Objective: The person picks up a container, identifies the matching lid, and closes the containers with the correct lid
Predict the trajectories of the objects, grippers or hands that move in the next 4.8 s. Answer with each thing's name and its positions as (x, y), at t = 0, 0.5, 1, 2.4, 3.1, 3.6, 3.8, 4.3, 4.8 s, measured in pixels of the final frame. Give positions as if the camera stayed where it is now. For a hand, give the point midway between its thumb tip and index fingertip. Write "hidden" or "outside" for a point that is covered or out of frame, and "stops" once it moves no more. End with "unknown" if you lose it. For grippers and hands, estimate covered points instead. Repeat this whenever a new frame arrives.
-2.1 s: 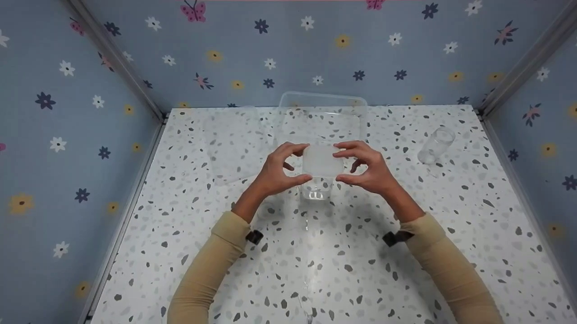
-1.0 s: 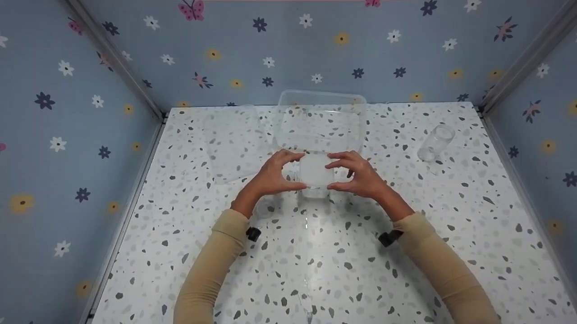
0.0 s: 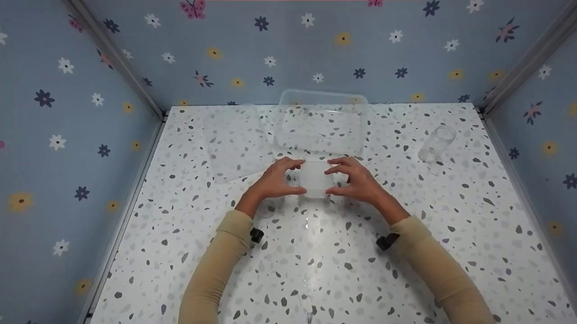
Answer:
left hand: (300, 172) (301, 171) (301, 172) (299, 162) (299, 162) (296, 161) (295, 164) (299, 170) (298, 170)
right hand: (320, 178) (321, 178) (322, 178) (325, 160) (323, 161) (328, 158) (328, 161) (326, 166) (326, 166)

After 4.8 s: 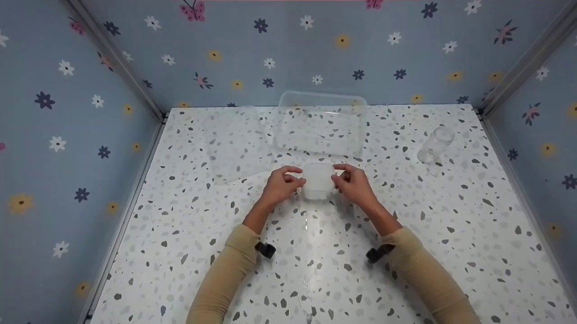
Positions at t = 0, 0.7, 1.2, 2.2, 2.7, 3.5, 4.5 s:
left hand: (298, 171) (299, 173) (300, 173) (291, 158) (285, 156) stops
right hand: (326, 167) (323, 169) (323, 170) (324, 160) (313, 172) (310, 180) (317, 175)

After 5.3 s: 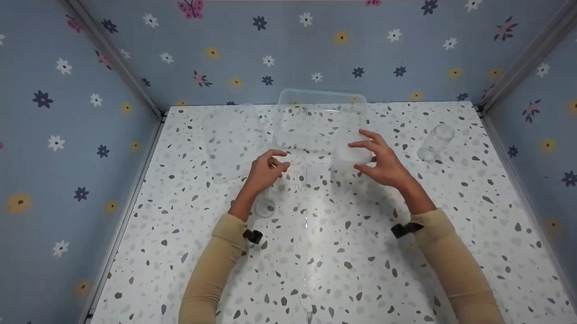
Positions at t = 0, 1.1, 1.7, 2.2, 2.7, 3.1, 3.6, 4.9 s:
small square translucent lid: (354, 145) (392, 111) (396, 109) (393, 117) (392, 123) stops
small square clear container: (352, 157) (389, 122) (392, 120) (389, 127) (389, 133) stops
left hand: (282, 155) (273, 149) (269, 148) (266, 150) (266, 150) (267, 151) (267, 151) (268, 139)
right hand: (345, 152) (381, 117) (384, 113) (385, 120) (384, 126) (383, 127) (385, 127) (387, 119)

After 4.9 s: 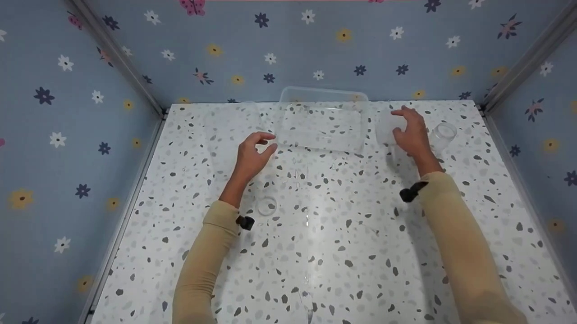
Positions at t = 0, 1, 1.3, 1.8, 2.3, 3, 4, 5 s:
left hand: (269, 137) (272, 118) (272, 117) (271, 118) (272, 122) stops
right hand: (389, 117) (368, 111) (365, 111) (360, 117) (357, 121) (356, 121) (357, 122) (360, 125)

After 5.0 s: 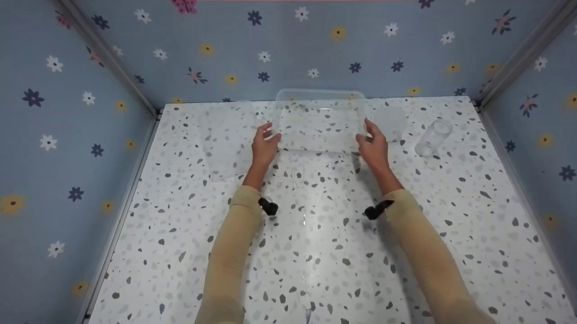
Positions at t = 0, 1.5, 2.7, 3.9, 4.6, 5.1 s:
large rectangular clear container: (319, 121) (322, 143) (322, 152) stops
left hand: (269, 125) (273, 153) (272, 164) (227, 152) (216, 144) (217, 149)
right hand: (355, 123) (363, 143) (364, 151) (371, 141) stops

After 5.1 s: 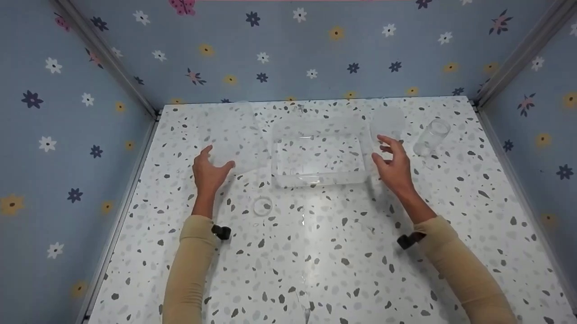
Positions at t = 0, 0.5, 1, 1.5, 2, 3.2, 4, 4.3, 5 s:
large rectangular translucent lid: (230, 140) (230, 140) (231, 140) (231, 140) (230, 140) (230, 138) (226, 129) (226, 124) (237, 121)
left hand: (216, 150) (202, 157) (202, 159) (204, 166) (198, 159) (197, 150) (191, 142) (189, 139) (197, 137)
right hand: (369, 141) (370, 140) (369, 140) (370, 138) (374, 131) (375, 131) (378, 126) (381, 119) (382, 113)

